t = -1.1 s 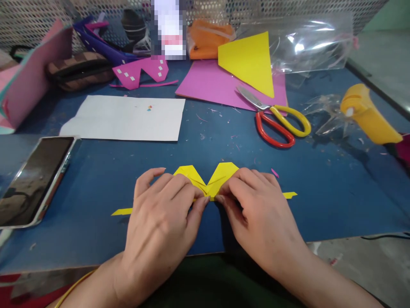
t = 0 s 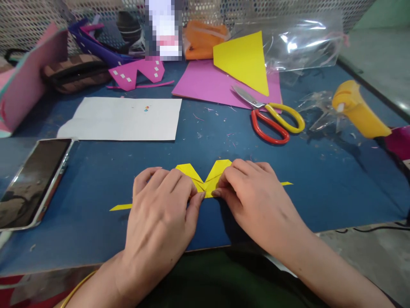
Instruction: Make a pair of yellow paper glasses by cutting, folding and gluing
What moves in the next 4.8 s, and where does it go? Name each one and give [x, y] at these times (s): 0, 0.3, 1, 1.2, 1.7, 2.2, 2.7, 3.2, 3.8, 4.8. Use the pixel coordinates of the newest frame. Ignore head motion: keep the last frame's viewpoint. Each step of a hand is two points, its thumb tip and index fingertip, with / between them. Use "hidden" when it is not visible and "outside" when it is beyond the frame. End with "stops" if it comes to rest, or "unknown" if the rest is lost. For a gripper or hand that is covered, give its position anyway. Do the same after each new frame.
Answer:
left hand: [200, 189]/[193, 204] [205, 203]/[217, 196] [228, 237]/[217, 197] [228, 238]/[218, 197] [229, 238]/[222, 196] [227, 235]/[222, 195] [248, 246]/[238, 198] [247, 241]/[241, 196] [247, 235]/[243, 191] [247, 230]/[250, 194]
right hand: [220, 184]/[225, 192] [223, 184]/[223, 191] [233, 184]/[236, 192] [232, 183]/[235, 190] [242, 185]/[244, 193] [239, 185]/[247, 194] [240, 184]/[245, 190] [248, 183]/[253, 190] [259, 181]/[265, 188] [299, 180]/[286, 178]

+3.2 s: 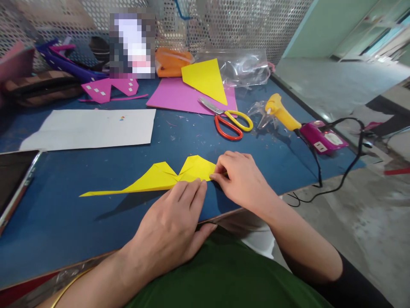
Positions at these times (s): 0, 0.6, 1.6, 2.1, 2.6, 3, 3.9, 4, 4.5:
left hand: [214, 217]/[207, 183] [215, 214]/[209, 179] [215, 210]/[215, 180] [211, 210]/[206, 182] [195, 224]/[181, 188] [175, 223]/[177, 192] [150, 195]/[155, 198] [151, 195]/[154, 199] [152, 189]/[147, 199]
right hand: [216, 174]/[218, 178] [224, 172]/[227, 175] [245, 163]/[237, 163] [210, 207]/[213, 178] [213, 208]/[224, 174] [171, 230]/[183, 188] [182, 187]/[177, 191] stops

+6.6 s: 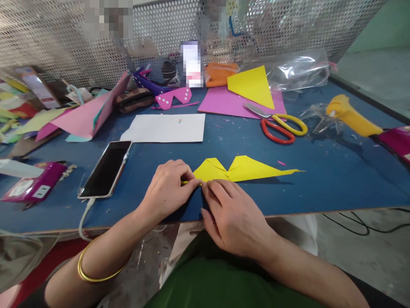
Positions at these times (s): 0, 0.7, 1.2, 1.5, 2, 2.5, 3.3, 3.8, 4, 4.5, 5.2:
left hand: [196, 179]/[189, 185] [189, 180]/[180, 185] [178, 196]/[188, 185] [196, 212]/[197, 188] [212, 217]/[202, 187] [229, 211]/[233, 182] [236, 214]/[232, 179] [229, 219]/[208, 184] [196, 222]/[177, 188] [228, 218]/[223, 185] [245, 224]/[230, 181]
right hand: [202, 210]/[200, 187] [204, 209]/[198, 184] [199, 209]/[195, 188] [202, 207]/[199, 185] [247, 194]/[243, 178] [237, 200]/[234, 173] [273, 197]/[282, 169] [231, 209]/[230, 183] [230, 209]/[229, 182] [229, 209]/[227, 183] [286, 204]/[290, 172]

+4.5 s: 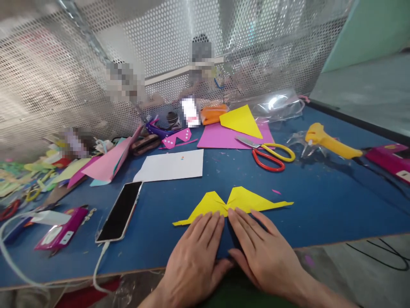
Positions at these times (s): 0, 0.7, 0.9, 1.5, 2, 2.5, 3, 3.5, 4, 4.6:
yellow folded paper glasses: [226, 207] [227, 206] [227, 207] [227, 208] [227, 209] [224, 181] [208, 172] [215, 175] [209, 179] [208, 177]
left hand: [232, 257]/[225, 219] [251, 262]/[231, 215] [248, 258]/[231, 215] [227, 255]/[207, 218] [195, 228]/[198, 222] [208, 179]/[210, 181] [205, 169]/[205, 174] [210, 165]/[210, 175] [212, 174]/[208, 182] [212, 175]/[206, 182]
right hand: [232, 246]/[227, 217] [288, 237]/[283, 203] [269, 240]/[265, 207] [269, 237]/[263, 207] [276, 213]/[264, 209] [252, 168]/[249, 178] [245, 133]/[232, 145] [234, 151]/[237, 153] [231, 154]/[233, 155] [236, 145]/[235, 151]

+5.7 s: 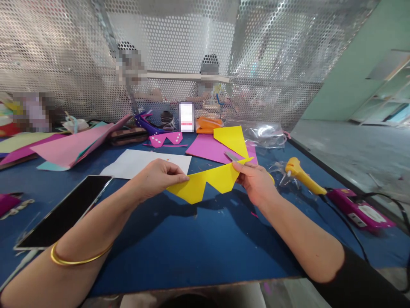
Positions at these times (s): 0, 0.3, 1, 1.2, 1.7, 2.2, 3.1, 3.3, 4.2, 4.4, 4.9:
yellow folded paper glasses: [206, 178] [217, 170] [217, 167] [216, 165] [212, 165] [211, 165] [202, 186] [214, 207] [210, 247] stops
left hand: [193, 179]/[187, 184] [186, 166]/[182, 178] [185, 162]/[179, 168] [183, 157]/[179, 162] [180, 157]/[182, 158] [178, 158]/[180, 158] [186, 187]/[190, 187] [188, 213]/[195, 213] [171, 273]/[190, 261] [169, 272]/[184, 264] [198, 259]/[206, 260]
right hand: [231, 162]/[233, 164] [239, 157]/[244, 157] [241, 156]/[245, 156] [240, 156]/[246, 157] [237, 157]/[241, 158] [237, 157]/[239, 157] [233, 166]/[231, 168] [243, 199]/[240, 193] [238, 254]/[231, 255] [238, 253]/[232, 256] [235, 252]/[228, 254]

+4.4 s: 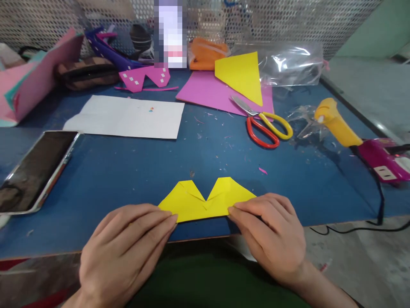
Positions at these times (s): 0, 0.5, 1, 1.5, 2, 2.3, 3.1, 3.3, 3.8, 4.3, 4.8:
yellow folded paper glasses: [206, 207] [207, 206] [206, 205] [206, 203] [206, 202] [206, 203] [206, 202] [206, 201] [206, 201] [207, 197] [208, 198]
left hand: [161, 232]/[178, 223] [192, 219]/[201, 218] [193, 215]/[201, 220] [197, 201]/[199, 212] [194, 195]/[190, 211] [195, 196]/[190, 213] [209, 233]/[209, 213] [210, 235]/[208, 210] [216, 235]/[213, 206] [225, 240]/[230, 207] [223, 230]/[228, 206]
right hand: [238, 211]/[230, 214] [235, 210]/[226, 213] [220, 209]/[212, 213] [217, 203]/[216, 213] [218, 201]/[219, 209] [218, 199]/[220, 209] [227, 199]/[227, 209] [226, 197]/[222, 210] [243, 198]/[245, 208] [244, 197]/[243, 207] [245, 223]/[238, 210]

